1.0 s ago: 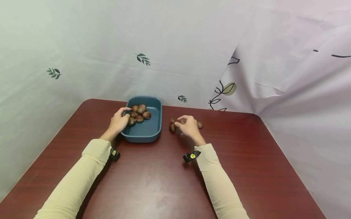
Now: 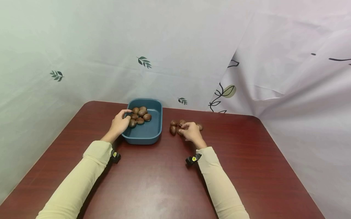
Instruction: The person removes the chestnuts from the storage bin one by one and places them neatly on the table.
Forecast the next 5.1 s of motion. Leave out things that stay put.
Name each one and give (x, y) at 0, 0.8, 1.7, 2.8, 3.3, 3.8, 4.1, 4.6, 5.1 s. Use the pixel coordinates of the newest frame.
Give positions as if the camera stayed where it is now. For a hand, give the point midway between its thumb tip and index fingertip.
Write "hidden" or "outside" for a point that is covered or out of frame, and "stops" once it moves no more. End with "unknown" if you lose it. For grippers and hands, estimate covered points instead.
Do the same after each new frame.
brown chestnut: (147, 117) (147, 117) (147, 116) (145, 118) (146, 117) (155, 115) (166, 118) (183, 125) (190, 131)
right hand: (177, 130) (165, 117) (142, 114) (137, 120) (139, 117) (148, 115) (159, 118) (177, 126) (186, 131)

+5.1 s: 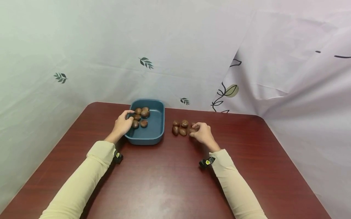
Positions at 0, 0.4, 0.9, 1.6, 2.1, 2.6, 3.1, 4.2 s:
brown chestnut: (144, 123) (144, 123) (144, 123) (144, 123) (144, 123) (144, 122) (143, 123) (150, 118)
right hand: (189, 132) (189, 133) (190, 131) (159, 114) (141, 119) (138, 120) (136, 124) (143, 119)

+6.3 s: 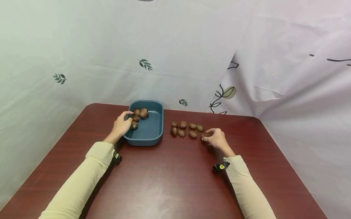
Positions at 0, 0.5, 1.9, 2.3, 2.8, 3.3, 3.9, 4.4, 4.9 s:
brown chestnut: (134, 125) (134, 125) (134, 125) (134, 125) (134, 124) (134, 125) (142, 122) (162, 125) (175, 135)
right hand: (202, 137) (201, 136) (140, 120) (130, 122) (128, 124) (127, 128) (135, 123) (156, 126) (170, 138)

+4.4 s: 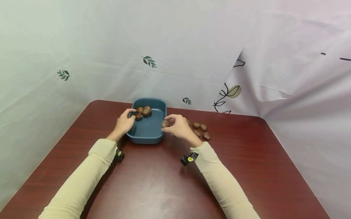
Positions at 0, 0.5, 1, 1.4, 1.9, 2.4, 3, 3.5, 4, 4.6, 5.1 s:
brown chestnut: (166, 123) (178, 134) (176, 140) stops
large brown chestnut: (147, 113) (147, 113) (147, 113) (147, 113) (147, 113) (147, 113) (147, 113) (147, 112) (146, 114) (143, 120) (147, 119)
right hand: (159, 125) (173, 137) (171, 142) (172, 141) (174, 136) (161, 120) (145, 113) (143, 111) (141, 114) (138, 122) (142, 121)

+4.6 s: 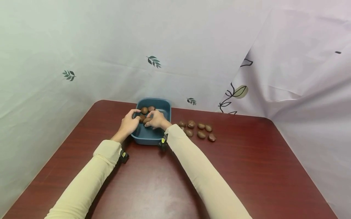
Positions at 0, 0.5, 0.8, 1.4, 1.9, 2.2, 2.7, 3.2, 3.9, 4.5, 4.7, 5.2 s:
large brown chestnut: (148, 120) (151, 119) (163, 120) (185, 127) (192, 137) (192, 140) stops
right hand: (142, 123) (146, 121) (158, 121) (181, 129) (190, 139) (189, 142) (190, 141) (189, 134) (153, 116) (139, 118) (137, 119) (134, 121)

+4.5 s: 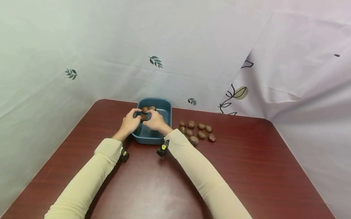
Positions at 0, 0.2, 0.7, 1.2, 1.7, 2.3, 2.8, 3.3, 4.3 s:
brown chestnut: (143, 117) (143, 118) (143, 119) (143, 121) (152, 117) (177, 121) (197, 132) (203, 141) (202, 143)
right hand: (140, 117) (138, 118) (135, 120) (135, 125) (146, 119) (172, 122) (191, 134) (199, 143) (197, 140)

